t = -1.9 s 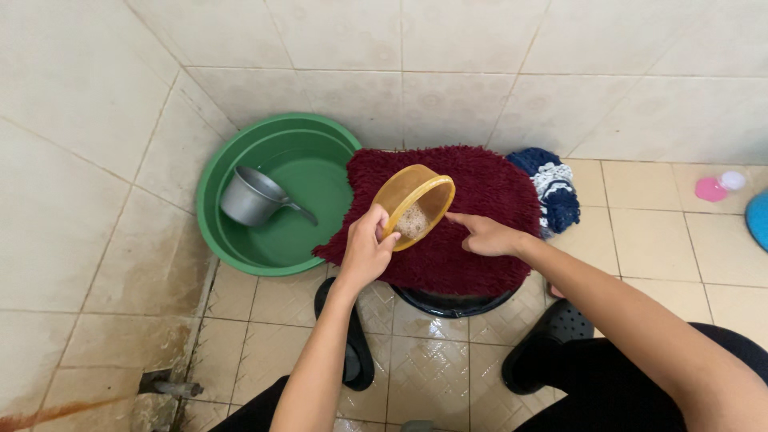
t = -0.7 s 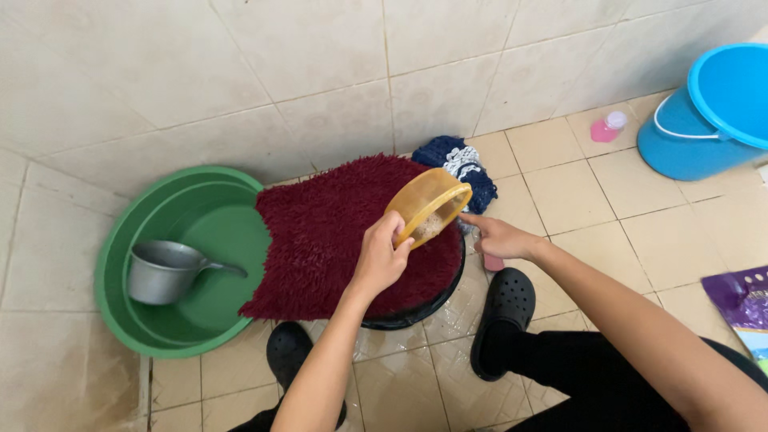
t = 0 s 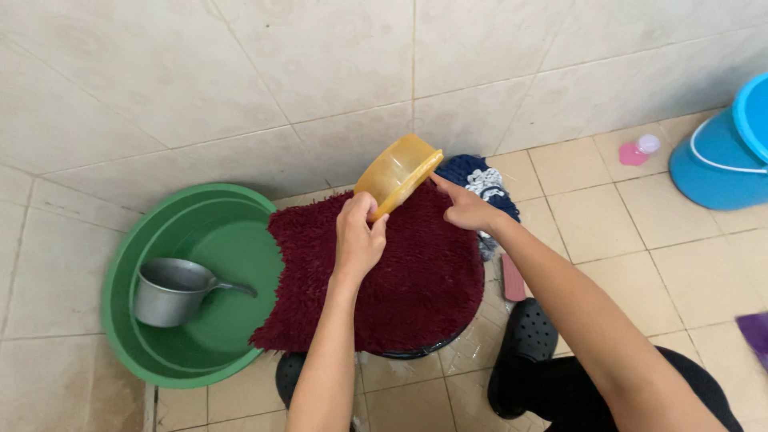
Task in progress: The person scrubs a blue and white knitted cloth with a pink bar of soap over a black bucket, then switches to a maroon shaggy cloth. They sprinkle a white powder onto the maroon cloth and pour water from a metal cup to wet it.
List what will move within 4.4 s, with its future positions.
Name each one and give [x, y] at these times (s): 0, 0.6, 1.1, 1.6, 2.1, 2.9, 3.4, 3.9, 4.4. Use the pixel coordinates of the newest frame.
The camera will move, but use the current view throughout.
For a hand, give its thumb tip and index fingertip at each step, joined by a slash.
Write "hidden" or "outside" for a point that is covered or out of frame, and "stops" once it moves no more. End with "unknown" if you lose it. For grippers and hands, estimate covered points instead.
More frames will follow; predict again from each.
yellow plastic bowl: [397, 176] [354, 204] [370, 211] [376, 208] [387, 218] [464, 184] [550, 199] [567, 210] [562, 211]
left hand: [384, 215]/[372, 214] [344, 246]/[331, 247] [357, 257]/[338, 259] [359, 252]/[355, 250] [373, 255]/[376, 252] [447, 212]/[431, 214] [515, 215]/[506, 200] [542, 217]/[531, 205] [536, 227]/[523, 204]
right hand: [452, 216]/[430, 170] [418, 221]/[392, 201] [383, 246]/[360, 220] [438, 262]/[414, 238] [459, 250]/[439, 221] [511, 194]/[507, 185] [593, 211]/[591, 204] [595, 230]/[598, 223] [578, 235]/[602, 233]

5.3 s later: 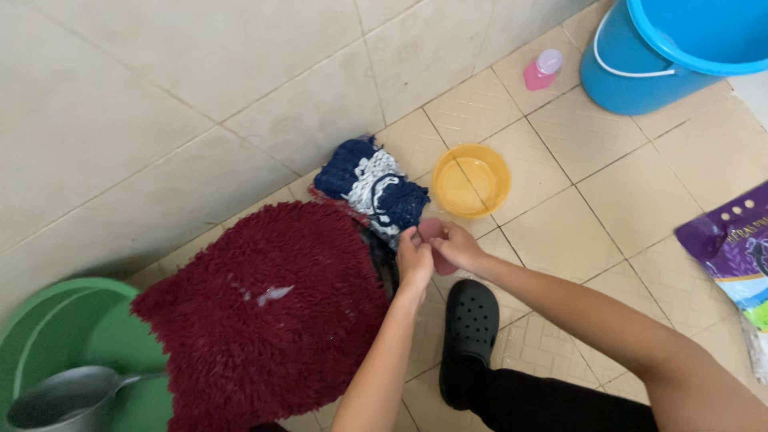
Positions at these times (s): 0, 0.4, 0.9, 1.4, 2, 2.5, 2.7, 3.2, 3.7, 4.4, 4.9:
pink scrub brush: [437, 244] [400, 213] [282, 357] [339, 308] [332, 306] [336, 301] [314, 326] [327, 283] [291, 270] [116, 380] [125, 363]
left hand: [425, 244]/[416, 227] [375, 233]/[368, 209] [249, 331]/[240, 312] [269, 345]/[247, 321] [261, 350]/[250, 325] [264, 349]/[252, 325] [264, 350]/[252, 327] [265, 352]/[251, 326] [265, 353]/[246, 328] [140, 373]/[123, 370] [149, 354]/[141, 370]
right hand: [430, 239]/[431, 223] [404, 231]/[416, 190] [286, 380]/[267, 347] [338, 324]/[327, 296] [332, 322]/[323, 296] [334, 317]/[322, 287] [319, 345]/[305, 319] [327, 293]/[318, 266] [297, 280]/[282, 255] [137, 382]/[112, 352] [126, 367]/[117, 333]

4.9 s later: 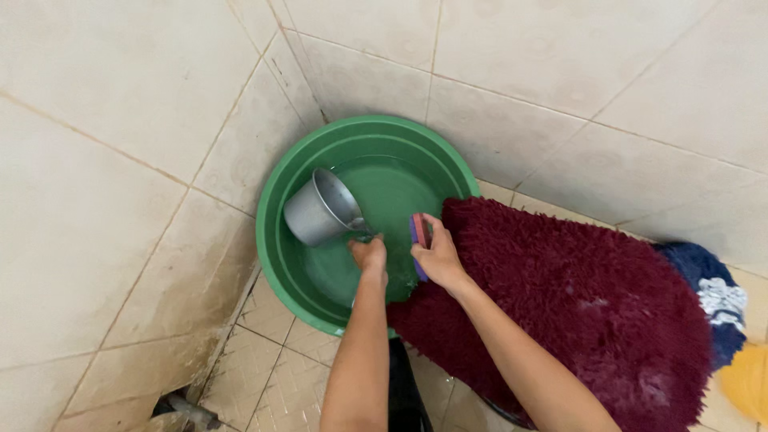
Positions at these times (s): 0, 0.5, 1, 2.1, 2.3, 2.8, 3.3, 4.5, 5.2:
pink scrub brush: [419, 244] [434, 243] [550, 281] [663, 354] [664, 352] [603, 324] [517, 313] [695, 383] [683, 329]
gray water dipper with handle: [320, 209] [339, 204] [386, 215] [671, 304] [656, 300] [572, 260] [488, 283] [709, 430] [766, 321]
left hand: [381, 235]/[356, 237] [378, 238]/[366, 237] [395, 249]/[387, 251] [608, 343]/[585, 327] [598, 342]/[577, 328] [533, 312]/[514, 299] [457, 336]/[439, 327] outside/[590, 421] [652, 349]/[645, 336]
right hand: [417, 248]/[425, 216] [431, 242]/[436, 214] [547, 274]/[564, 252] [639, 364]/[675, 342] [640, 362]/[681, 339] [588, 342]/[615, 310] [507, 332]/[523, 298] [668, 388]/[711, 372] [657, 340]/[692, 324]

